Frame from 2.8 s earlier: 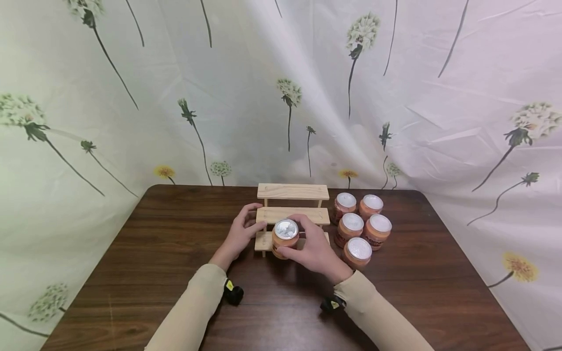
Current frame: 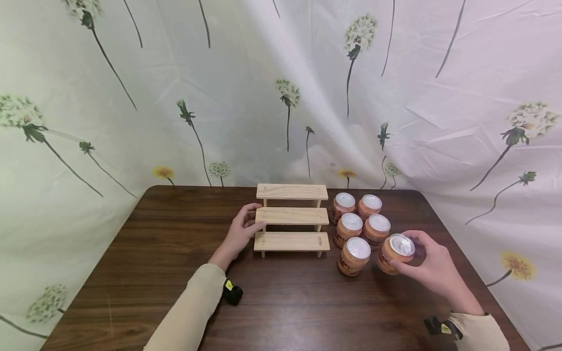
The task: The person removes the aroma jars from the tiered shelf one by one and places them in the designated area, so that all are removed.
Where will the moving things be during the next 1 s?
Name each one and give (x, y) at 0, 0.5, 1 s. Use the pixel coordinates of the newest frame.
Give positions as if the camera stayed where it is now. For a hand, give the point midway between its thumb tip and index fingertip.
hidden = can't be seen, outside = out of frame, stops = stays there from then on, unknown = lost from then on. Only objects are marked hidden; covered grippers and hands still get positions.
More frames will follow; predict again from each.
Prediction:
orange aroma jar with silver top: (396, 254) (386, 259) (384, 258)
right hand: (383, 250) (375, 254) (372, 254)

